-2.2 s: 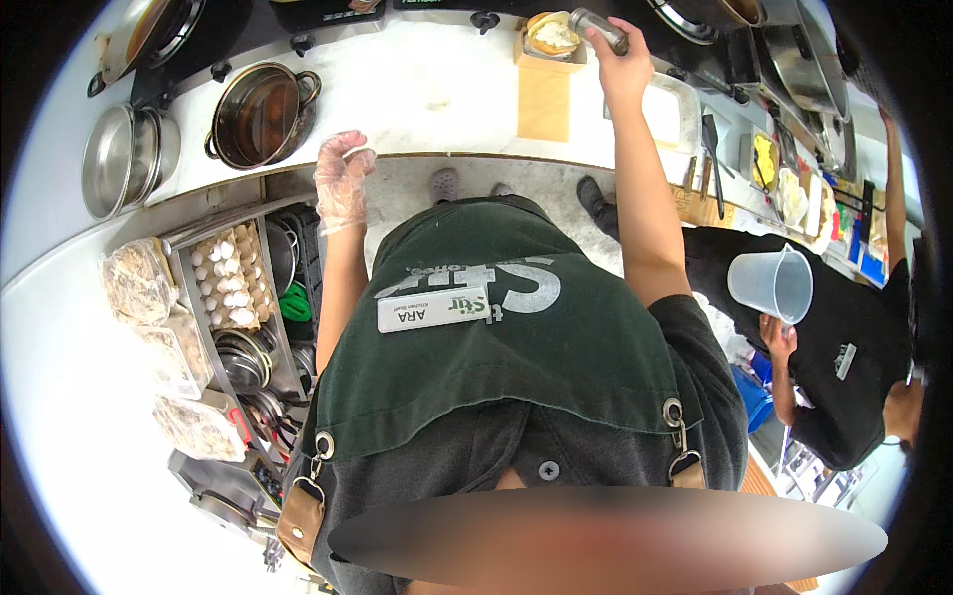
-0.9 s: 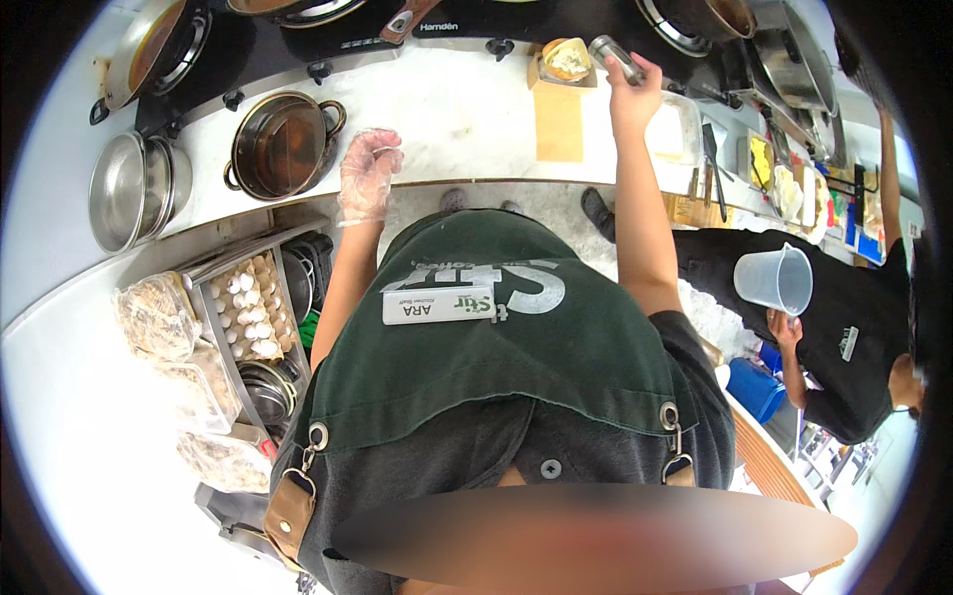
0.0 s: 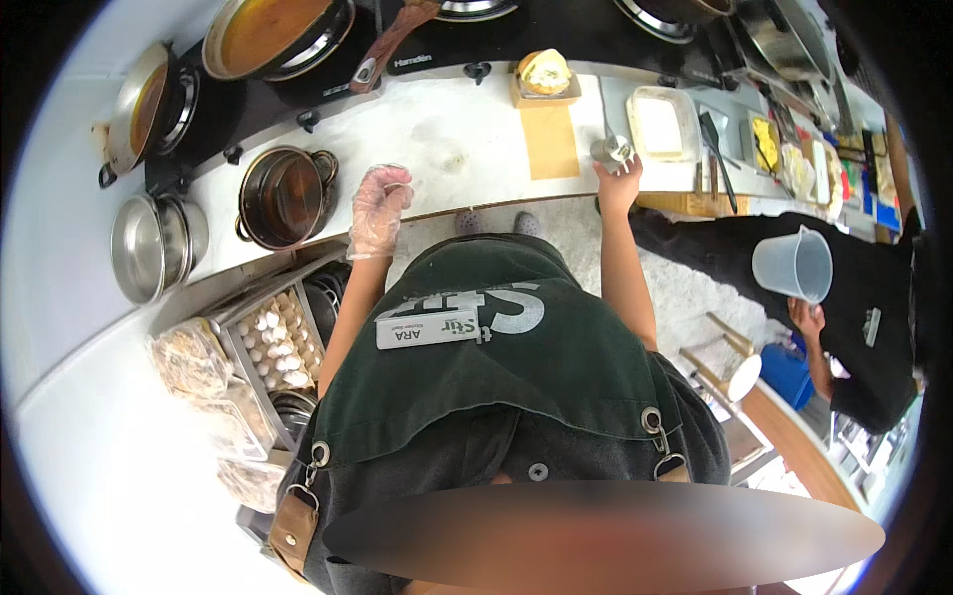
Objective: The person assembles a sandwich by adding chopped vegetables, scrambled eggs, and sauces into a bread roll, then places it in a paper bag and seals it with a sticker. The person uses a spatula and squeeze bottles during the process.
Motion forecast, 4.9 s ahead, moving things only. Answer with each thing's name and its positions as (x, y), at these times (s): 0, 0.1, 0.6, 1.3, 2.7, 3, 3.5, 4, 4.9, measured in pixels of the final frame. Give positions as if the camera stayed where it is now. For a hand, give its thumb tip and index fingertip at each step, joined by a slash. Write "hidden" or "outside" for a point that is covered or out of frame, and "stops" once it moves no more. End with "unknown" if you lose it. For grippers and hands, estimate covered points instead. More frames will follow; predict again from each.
egg sandwich in brown box with paper flap: (545, 80) (545, 80) (546, 74) (540, 86) (564, 451) (694, 458) (755, 463) (792, 432) (865, 297)
left hand: (405, 194)/(401, 180) (405, 188)/(400, 175) (390, 191)/(383, 177) (464, 165)/(426, 151) (543, 470)/(517, 423) (666, 466)/(685, 423) (730, 462)/(748, 440) (777, 429)/(788, 415) (857, 306)/(860, 284)
right hand: (598, 165)/(631, 159) (581, 178)/(608, 161) (565, 103)/(569, 63) (560, 108)/(564, 75) (579, 447)/(586, 411) (677, 459)/(705, 421) (785, 448)/(781, 415) (781, 399)/(779, 380) (873, 277)/(868, 267)

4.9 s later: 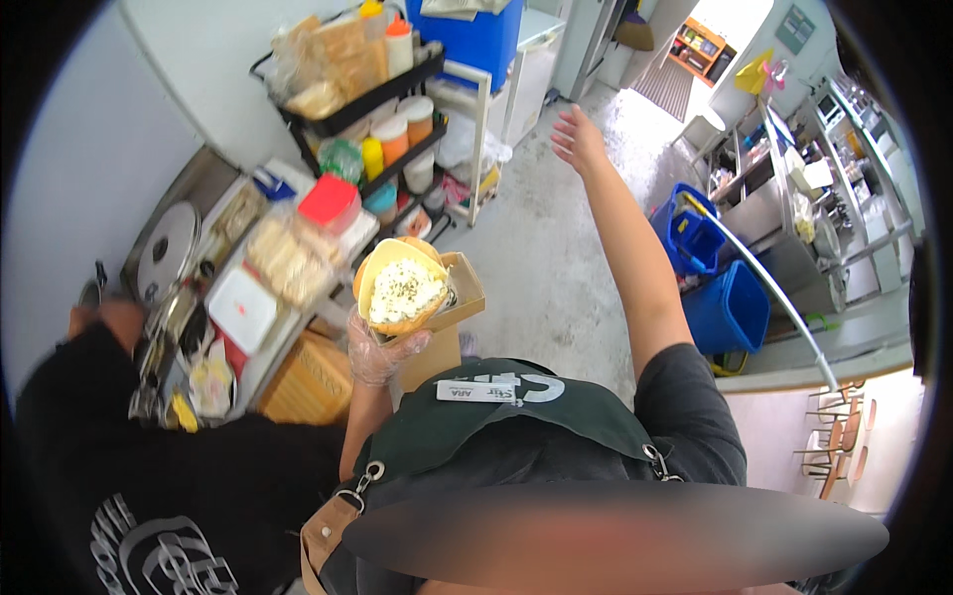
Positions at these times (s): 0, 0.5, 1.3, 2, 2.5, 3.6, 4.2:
egg sandwich in brown box with paper flap: (414, 290) (458, 146) (572, 39) (705, 62) (724, 63) (795, 101) (812, 101)
left hand: (429, 334)/(401, 280) (476, 164)/(441, 148) (577, 49)/(562, 36) (697, 59)/(702, 60) (717, 60)/(723, 62) (794, 108)/(800, 114) (807, 92)/(812, 100)
right hand: (573, 105)/(557, 115) outside outside/(594, 5) (710, 66)/(695, 64) (754, 57)/(752, 58) (790, 92)/(791, 89) (804, 109)/(803, 106)

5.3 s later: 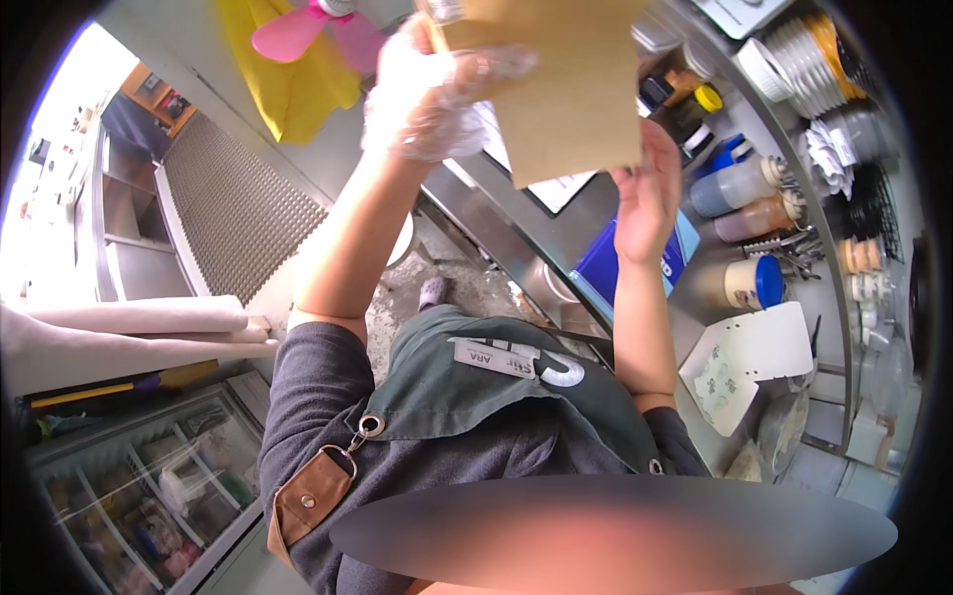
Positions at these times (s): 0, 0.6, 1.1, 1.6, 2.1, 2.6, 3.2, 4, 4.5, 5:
egg sandwich in brown box with paper flap: (551, 71) (342, 29) (476, 17) (566, 44) (548, 36) (550, 49) (559, 41) (594, 54) (607, 67) (606, 67)
left hand: (509, 54)/(484, 11) (307, 39)/(309, 15) outside (519, 30)/(546, 31) (508, 16)/(512, 4) (500, 6)/(505, 5) (545, 3)/outside (591, 44)/(582, 14) (608, 52)/(595, 16) (615, 65)/(611, 26)
right hand: (642, 159)/(640, 120) (432, 77)/(403, 80) (509, 79)/(496, 72) (569, 87)/(576, 78) (619, 99)/(608, 89) (569, 88)/(563, 61) (639, 98)/(601, 69) (642, 115)/(630, 93) (640, 104)/(630, 96) (642, 106)/(655, 102)

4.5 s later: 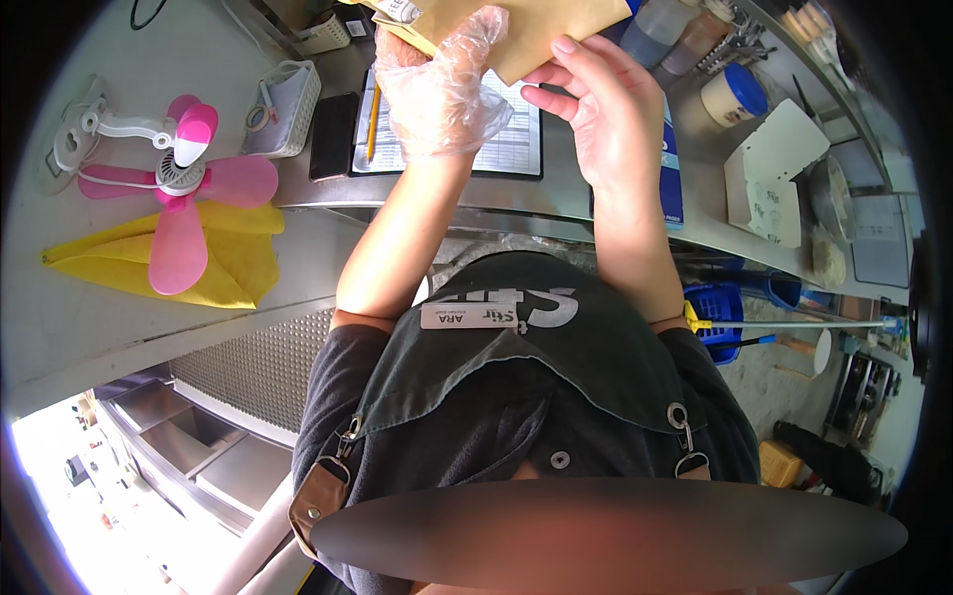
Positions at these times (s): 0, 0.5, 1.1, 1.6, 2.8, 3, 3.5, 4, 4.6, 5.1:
egg sandwich in brown box with paper flap: (499, 25) (494, 23) (512, 26) (514, 23) (309, 73) (296, 92) (300, 85) (305, 49) (396, 25) (404, 31)
piece of clear tape: hidden hidden hidden hidden hidden hidden (591, 42) (596, 54) (492, 32) (456, 26)
left hand: (491, 11)/outside (512, 21)/outside (535, 36)/outside (542, 30)/outside (325, 151)/(271, 114) (303, 184)/(257, 137) (304, 175)/(257, 122) (310, 123)/(268, 79) (408, 35)/(362, 3) (452, 33)/outside
right hand: (567, 44)/(543, 37) (560, 38)/(565, 21) (594, 38)/(567, 25) (573, 35)/(575, 19) (584, 12)/(586, 17) (590, 15)/(589, 16) (594, 46)/(591, 44) (596, 52)/(597, 59) (504, 42)/(530, 79) (460, 16)/(483, 68)

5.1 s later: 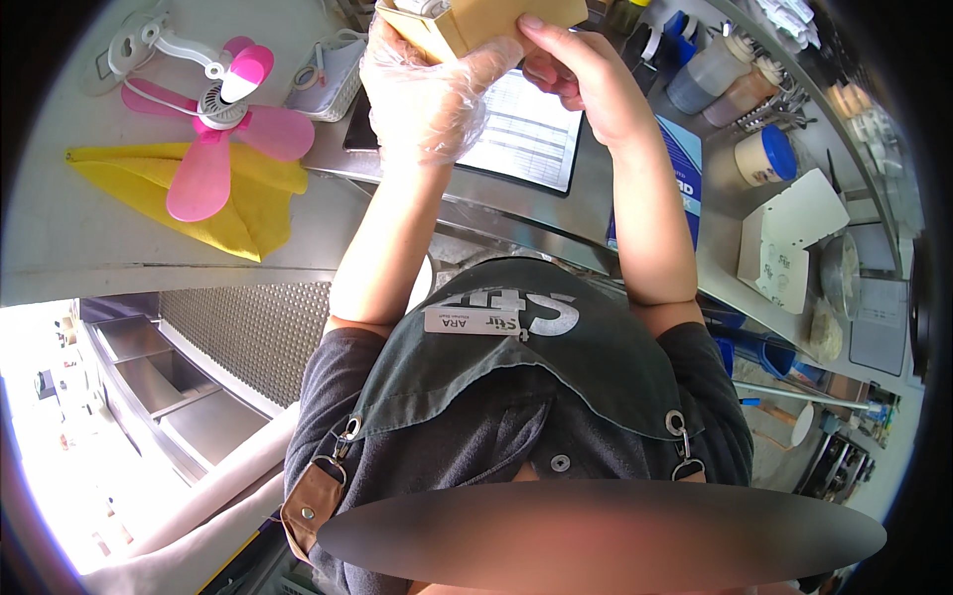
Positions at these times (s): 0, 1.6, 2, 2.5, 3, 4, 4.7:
egg sandwich in brown box with paper flap: (476, 22) (306, 178) (303, 165) (543, 78) (687, 150) (691, 138) (703, 145)
blue record book: hidden (660, 219) (620, 158) (525, 144) stops
left hand: (522, 34)/outside (296, 215)/(279, 211) (287, 212)/(278, 191) (517, 136)/(514, 86) (656, 171)/(664, 147) (656, 154)/(660, 112) (395, 222)/(370, 207)
right hand: (530, 22)/(539, 75) (660, 278)/(683, 291) (631, 245)/(641, 221) (586, 187)/(623, 152) (683, 183)/(701, 154) (679, 174)/(696, 143) (435, 55)/(429, 52)

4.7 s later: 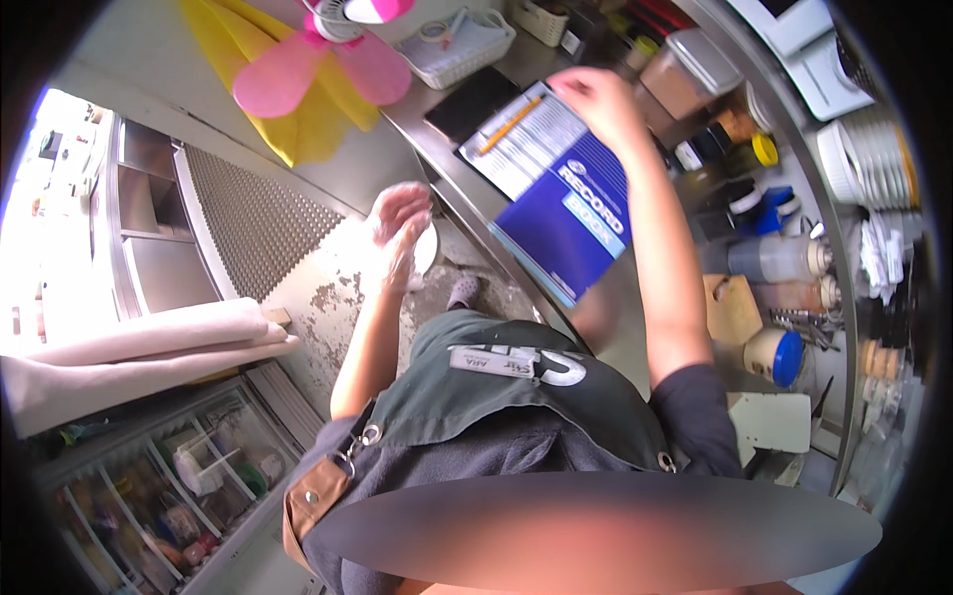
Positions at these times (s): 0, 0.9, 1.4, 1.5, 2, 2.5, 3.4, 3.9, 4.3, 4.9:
green and white sticker: hidden outside (606, 171) (627, 237) (644, 431) (711, 452) (742, 261) (731, 266) (722, 271) (705, 278)
left hand: (426, 215)/(414, 188) (443, 121)/(448, 106) (597, 149)/(604, 161) (629, 211)/(629, 217) (663, 434)/(673, 402) (695, 461)/(704, 452) (734, 248)/(730, 252) (744, 116)/(741, 118) (730, 89)/(717, 85) (692, 288)/(686, 294)
right hand: (558, 90)/(555, 84) (492, 4)/(511, 3) (623, 189)/(626, 174) (678, 241)/(679, 229) (699, 431)/(700, 430) (706, 457)/(706, 448) (664, 551)/(664, 544) (668, 534)/(664, 533) (675, 499)/(673, 499) (708, 581)/(711, 578)

